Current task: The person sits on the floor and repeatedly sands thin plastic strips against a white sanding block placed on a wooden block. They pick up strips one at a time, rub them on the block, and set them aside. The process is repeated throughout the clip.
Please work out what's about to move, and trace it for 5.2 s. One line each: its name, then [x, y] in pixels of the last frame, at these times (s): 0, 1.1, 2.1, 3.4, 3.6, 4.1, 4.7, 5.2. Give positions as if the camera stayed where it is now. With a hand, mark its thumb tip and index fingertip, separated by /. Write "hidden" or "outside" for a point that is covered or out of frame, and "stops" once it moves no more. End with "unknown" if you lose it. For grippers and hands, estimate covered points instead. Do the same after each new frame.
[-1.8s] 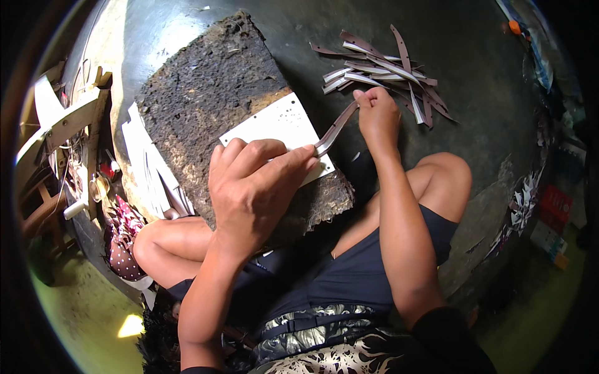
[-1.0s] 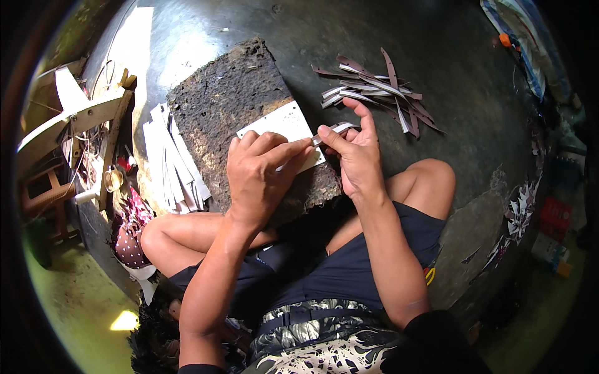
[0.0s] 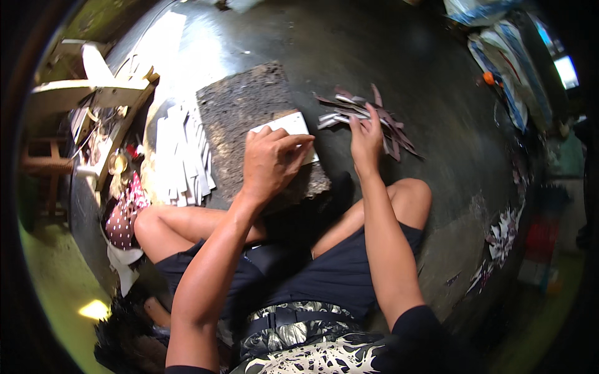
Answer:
brown and white strip: hidden hidden hidden [181, 123] [176, 113] [282, 209] [233, 226] [233, 231]
left hand: [308, 147]/[310, 141] [106, 214]/[117, 198] [99, 320]/[95, 290] [184, 118]/[174, 118] [178, 113]/[174, 111] [277, 211]/[287, 198] [305, 204]/[308, 191] [305, 206]/[310, 194]
right hand: [353, 113]/[367, 104] [314, 120]/[317, 133] [301, 142]/[306, 133] [310, 240]/[326, 202] [310, 238]/[325, 200] [331, 206]/[333, 180] [318, 193]/[314, 187] [317, 185]/[316, 189]

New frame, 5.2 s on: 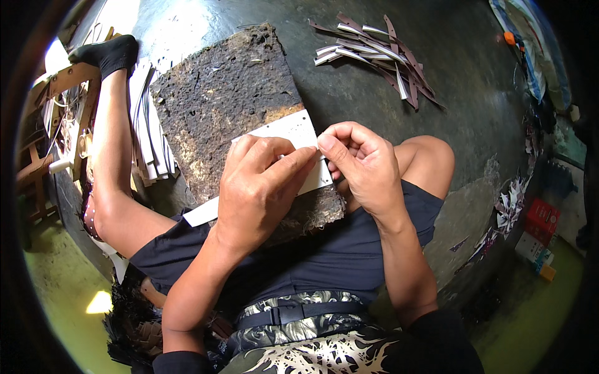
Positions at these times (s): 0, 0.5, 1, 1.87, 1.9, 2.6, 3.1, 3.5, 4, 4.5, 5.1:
brown and white strip: [210, 210] [206, 213] [205, 214] [204, 210] [203, 209] [315, 144] [318, 147] [319, 150] [321, 151] [326, 149] [328, 147]
left hand: [303, 167]/[310, 152] [301, 169]/[311, 148] [305, 168]/[309, 149] [302, 152]/[300, 136] [301, 151]/[300, 134] [300, 162]/[304, 141] [301, 164]/[306, 143] [301, 166]/[305, 146] [302, 168]/[307, 147] stops
right hand: [319, 138]/[317, 143] [320, 134]/[316, 143] [314, 135]/[313, 144] [311, 116]/[319, 124] [312, 114]/[320, 123] [319, 116]/[315, 127] [322, 114]/[319, 124] [322, 116]/[321, 123] [321, 113]/[323, 122] [326, 109]/[333, 118] [336, 101]/[346, 109]

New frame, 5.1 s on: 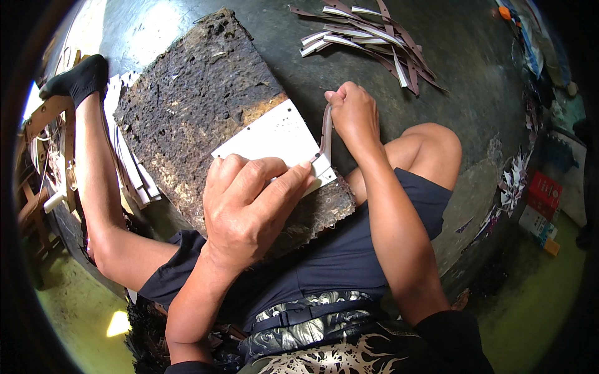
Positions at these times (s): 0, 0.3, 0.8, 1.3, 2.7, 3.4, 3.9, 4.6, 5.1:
brown and white strip: [325, 148] [332, 141] [345, 126] [343, 127] [199, 233] [198, 228] [197, 227] [315, 157] [317, 156]
left hand: [303, 184]/[304, 167] [303, 184]/[303, 169] [303, 182]/[305, 167] [303, 179]/[305, 164] [299, 169]/[301, 152] [303, 179]/[306, 157] [303, 176]/[305, 157] [303, 182]/[303, 160] [302, 183]/[305, 162]
right hand: [328, 92]/[340, 99] [347, 75]/[351, 86] [322, 130]/[344, 86] [324, 126]/[344, 95] [310, 148]/[309, 139] [311, 132]/[310, 141] [309, 134]/[309, 142] [319, 124]/[317, 130] [318, 117]/[318, 126]

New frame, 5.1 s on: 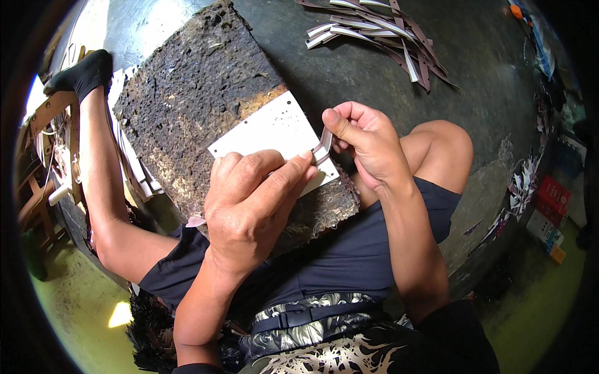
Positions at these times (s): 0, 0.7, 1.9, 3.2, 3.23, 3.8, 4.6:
brown and white strip: [321, 151] [323, 147] [329, 139] [357, 113] [362, 110] [314, 224] [242, 207]
left hand: [304, 180]/[307, 158] [305, 180]/[307, 158] [304, 180]/[305, 159] [317, 159]/[315, 144] [320, 156]/[317, 141] [264, 146]/[292, 130] [133, 127]/[189, 92]
right hand: [323, 111]/[323, 120] [318, 104]/[324, 112] [337, 87]/[349, 95] [331, 107]/[353, 82] [340, 103]/[363, 81] [319, 257]/[303, 269] [281, 253]/[272, 239]

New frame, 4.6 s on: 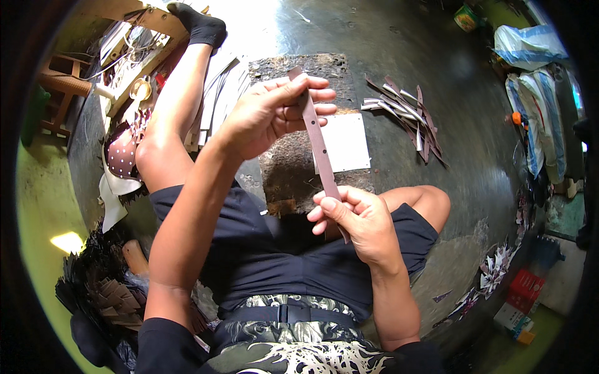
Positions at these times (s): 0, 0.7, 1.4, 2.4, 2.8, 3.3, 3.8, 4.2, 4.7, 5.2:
brown and white strip: [320, 152] [366, 142] hidden hidden hidden hidden hidden hidden hidden hidden
brown and white strip: hidden hidden hidden [239, 65] [225, 56] [336, 161] [275, 159] [272, 162] stops
left hand: [301, 74]/[324, 84] [321, 69]/[337, 79] [229, 106]/[202, 96] [240, 66]/[233, 65] [227, 48]/[229, 44] [333, 151]/[335, 137] [349, 161]/[355, 148] [350, 162]/[357, 148] [351, 162]/[359, 147] [347, 163]/[354, 149]
right hand: [323, 199]/[312, 196] [392, 188]/[377, 186] [398, 159]/[402, 146] [349, 174]/[353, 156] [354, 162]/[362, 144] [362, 159]/[361, 156] [365, 152]/[361, 147] [362, 142]/[359, 145] [363, 143]/[358, 149] [361, 140]/[356, 150]

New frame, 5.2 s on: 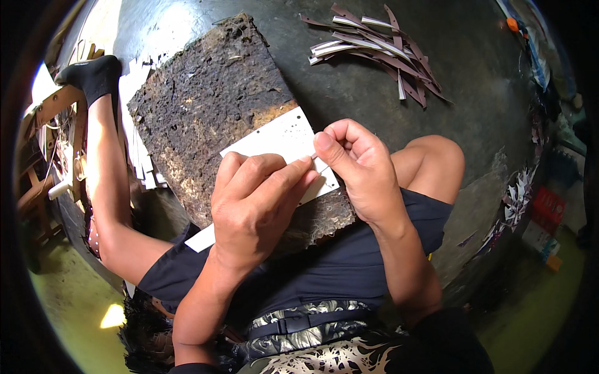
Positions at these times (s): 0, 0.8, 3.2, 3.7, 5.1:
brown and white strip: [206, 237] [319, 165] [329, 160] [345, 156] [358, 134]
right hand: [314, 134]/[315, 144] [327, 128]/[321, 137] [334, 110]/[342, 121] [355, 92]/[356, 101] [333, 132]/[328, 139]

